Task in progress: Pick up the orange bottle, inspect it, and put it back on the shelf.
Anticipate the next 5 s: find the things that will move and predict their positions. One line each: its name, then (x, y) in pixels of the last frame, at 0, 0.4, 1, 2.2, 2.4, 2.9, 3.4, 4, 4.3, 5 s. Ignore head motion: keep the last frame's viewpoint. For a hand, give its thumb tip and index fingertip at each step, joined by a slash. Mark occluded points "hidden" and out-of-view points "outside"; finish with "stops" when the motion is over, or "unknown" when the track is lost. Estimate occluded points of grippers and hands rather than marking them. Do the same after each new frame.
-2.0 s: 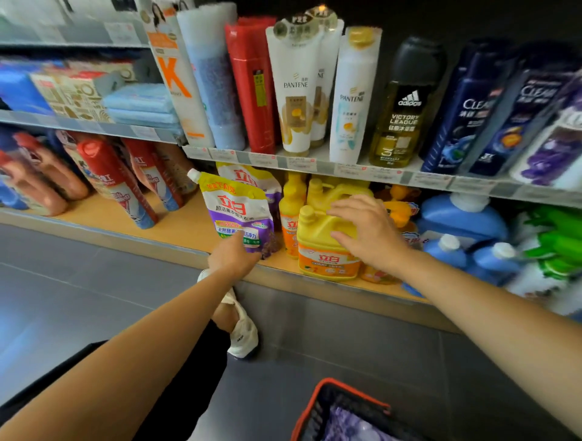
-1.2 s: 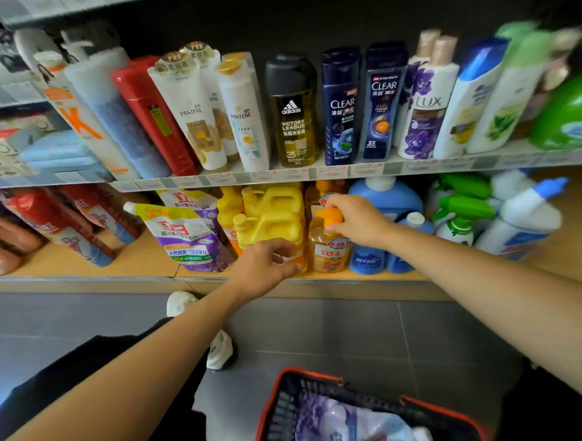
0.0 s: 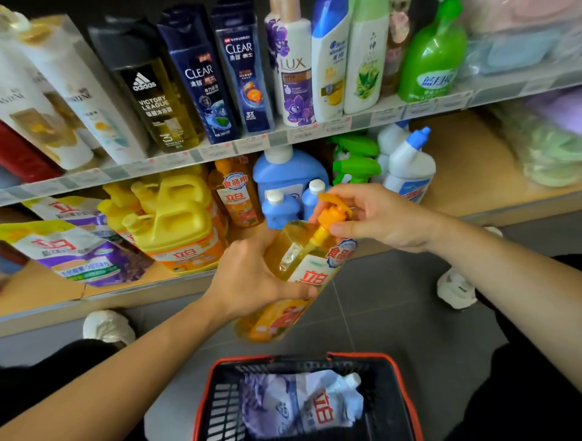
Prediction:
orange pump bottle of dish soap: (293, 277) (282, 260) (286, 280) (300, 262) (299, 262) (303, 269) (312, 252) (314, 245) (311, 251) (308, 245)
left hand: (317, 286)/(296, 238) (302, 278)/(267, 233) (306, 280)/(281, 253) (281, 267)/(273, 255) (281, 261)/(283, 257) (259, 215)/(266, 224) (258, 197)/(256, 183) (257, 197)/(258, 194) (260, 196)/(249, 179) (282, 257)/(292, 234)
right hand: (330, 230)/(318, 214) (310, 227)/(309, 209) (322, 203)/(315, 202) (303, 291)/(300, 236) (302, 292)/(298, 239) (301, 282)/(300, 229) (313, 257)/(315, 212) (309, 251)/(317, 204) (306, 254)/(311, 208) (316, 232)/(315, 202)

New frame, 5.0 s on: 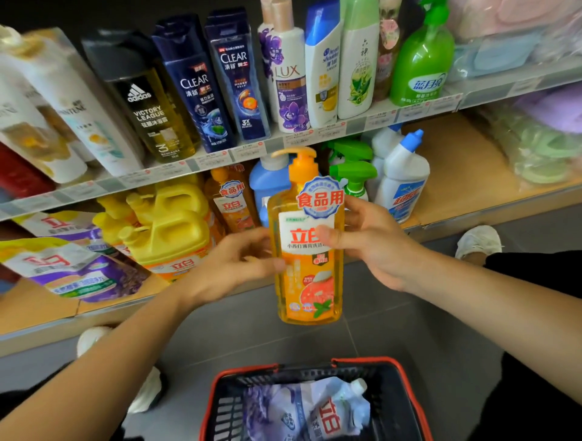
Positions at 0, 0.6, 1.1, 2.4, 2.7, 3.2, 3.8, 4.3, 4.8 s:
orange pump bottle of dish soap: (308, 250) (314, 238) (300, 290) (299, 283) (314, 273) (313, 269) (318, 229) (273, 254) (199, 308)
left hand: (285, 264)/(292, 239) (287, 276)/(271, 240) (306, 289)/(294, 244) (285, 255)/(277, 243) (273, 254)/(289, 235) (256, 248)/(259, 238) (305, 293)/(313, 295) (220, 263)/(227, 267) (211, 275)/(207, 256)
right hand: (318, 237)/(315, 207) (337, 238)/(329, 249) (297, 318)/(290, 265) (303, 307)/(294, 253) (306, 290)/(304, 244) (311, 267)/(312, 232) (327, 210)/(343, 165) (307, 243)/(317, 234) (255, 255)/(256, 243)

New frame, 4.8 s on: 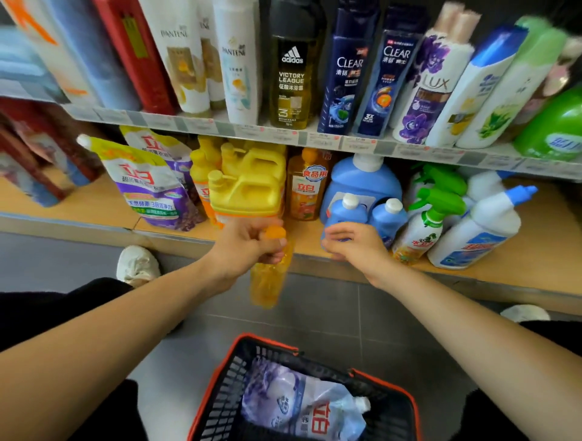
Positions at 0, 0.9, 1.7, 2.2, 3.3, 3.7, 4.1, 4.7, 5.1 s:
orange pump bottle of dish soap: (271, 268) (255, 271) (330, 302) stops
orange pump bottle of dish soap: (307, 185) (304, 188) (301, 191) (298, 201) (346, 260) (345, 264) (341, 264) (338, 263) (358, 298)
left hand: (282, 244)/(283, 225) (256, 262)/(255, 246) (258, 221)/(256, 177) (256, 222)/(257, 178) (357, 290)/(347, 228) (337, 296)/(343, 226) (329, 296)/(334, 227) (348, 294)/(337, 223) (360, 309)/(374, 274)
right hand: (321, 242)/(324, 232) (291, 199)/(316, 165) (289, 181)/(306, 157) (282, 176)/(292, 174) (386, 233)/(387, 209) (391, 256)/(391, 231) (392, 259)/(394, 235) (381, 253)/(386, 201) (399, 232)/(371, 211)

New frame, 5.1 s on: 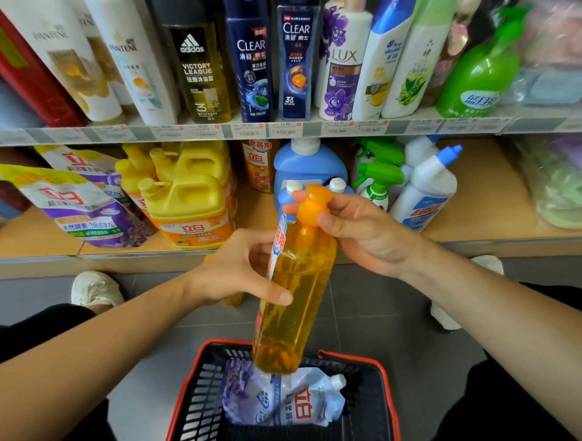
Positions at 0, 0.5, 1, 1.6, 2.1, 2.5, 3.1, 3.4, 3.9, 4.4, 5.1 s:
orange pump bottle of dish soap: (294, 286) (305, 288) (302, 280) (287, 232) (305, 229) (302, 250) (286, 261) (286, 252) (303, 263) (293, 251) (275, 233)
left hand: (295, 297)/(307, 260) (311, 291)/(315, 256) (309, 280)/(309, 249) (290, 210)/(280, 212) (283, 231)/(275, 237) (302, 269)/(289, 212) (294, 283)/(288, 232) (291, 272)/(283, 225) (305, 291)/(303, 237) (298, 269)/(286, 224) (278, 224)/(272, 217)
right hand: (319, 214)/(294, 197) (318, 206)/(307, 199) (323, 201)/(319, 192) (296, 301)/(317, 238) (329, 263)/(336, 222) (343, 252)/(344, 215) (312, 285)/(315, 219) (321, 273)/(321, 225) (326, 238)/(328, 229) (345, 236)/(330, 218) (313, 330)/(299, 304)

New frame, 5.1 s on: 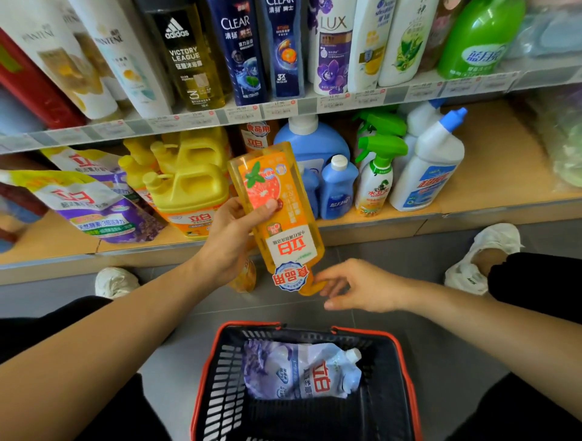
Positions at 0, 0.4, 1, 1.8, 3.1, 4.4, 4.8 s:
orange pump bottle of dish soap: (277, 214) (281, 229) (349, 283) (320, 261) stops
orange pump bottle of dish soap: (257, 137) (257, 137) (257, 137) (260, 140) (257, 148) (270, 185) (271, 242)
left hand: (280, 204)/(274, 199) (274, 214)/(276, 216) (282, 203)/(279, 195) (270, 160)/(247, 149) (272, 166)/(245, 158) (281, 209)/(253, 175) (275, 257)/(265, 216)
right hand: (323, 306)/(308, 282) (335, 291)/(340, 287) (331, 269)/(353, 269) (317, 222)/(319, 215) (303, 189)/(296, 157) (300, 187)/(295, 154) (306, 185)/(284, 151)

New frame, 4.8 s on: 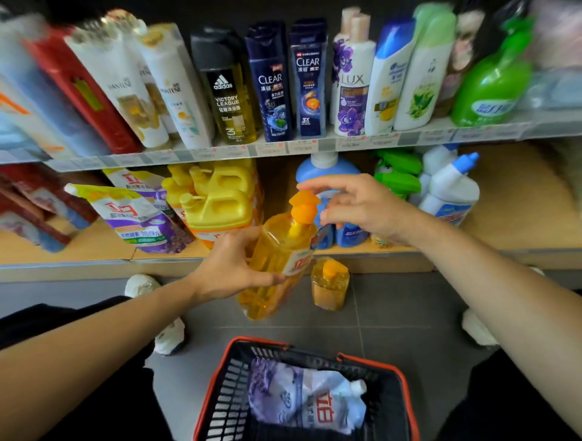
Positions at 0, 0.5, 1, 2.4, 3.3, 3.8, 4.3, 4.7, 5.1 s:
orange pump bottle of dish soap: (278, 261) (314, 289) (317, 271) (296, 277) (297, 264) (294, 267) (303, 243) (308, 235) (303, 274)
left hand: (286, 277)/(281, 239) (301, 304)/(312, 265) (327, 287)/(321, 242) (330, 284)/(302, 235) (321, 277)/(295, 237) (326, 268)/(305, 234) (302, 234)/(294, 217) (298, 233)/(269, 249) (294, 305)/(306, 248)
right hand: (318, 215)/(300, 185) (315, 269)/(315, 246) (339, 225)/(339, 209) (339, 239)/(334, 231) (338, 218)/(331, 219) (336, 220)/(332, 186) (315, 291)/(313, 248) (325, 270)/(329, 235) (306, 295)/(308, 251)

